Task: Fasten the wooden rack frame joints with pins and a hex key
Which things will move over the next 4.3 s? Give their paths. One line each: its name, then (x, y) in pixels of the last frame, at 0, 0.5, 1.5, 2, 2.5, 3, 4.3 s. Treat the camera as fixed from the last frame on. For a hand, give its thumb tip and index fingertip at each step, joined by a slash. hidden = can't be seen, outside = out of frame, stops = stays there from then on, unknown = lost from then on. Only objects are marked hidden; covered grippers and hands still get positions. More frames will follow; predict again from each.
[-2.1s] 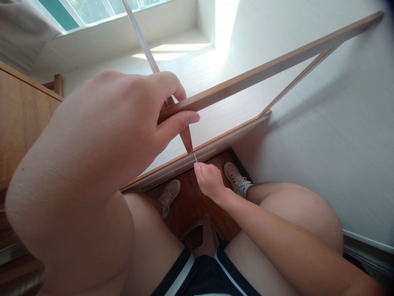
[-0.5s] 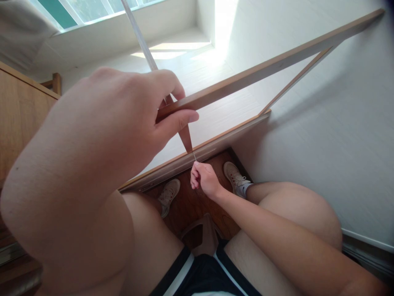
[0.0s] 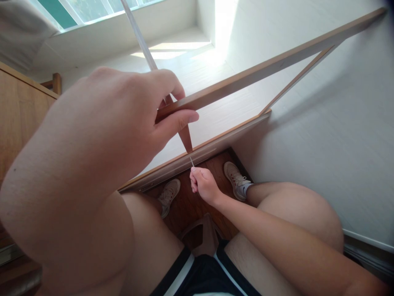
right hand: (192, 166)/(194, 182) (195, 163)/(198, 178) (197, 164)/(197, 174) (195, 162)/(199, 177) (195, 161)/(199, 175) (195, 161)/(199, 176) (197, 165)/(200, 172)

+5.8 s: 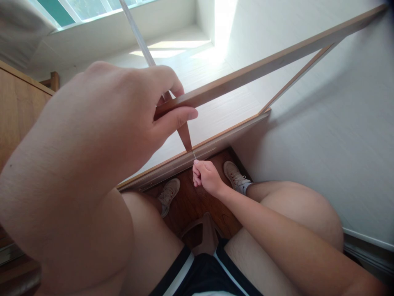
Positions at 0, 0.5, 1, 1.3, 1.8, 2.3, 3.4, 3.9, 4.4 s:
left hand: (196, 111)/(172, 101) (197, 110)/(174, 100) (197, 112)/(175, 100) (197, 113)/(175, 99) (195, 112)/(174, 99) (190, 112)/(176, 105) (192, 111)/(175, 107) (192, 113)/(175, 110) (191, 112)/(178, 105)

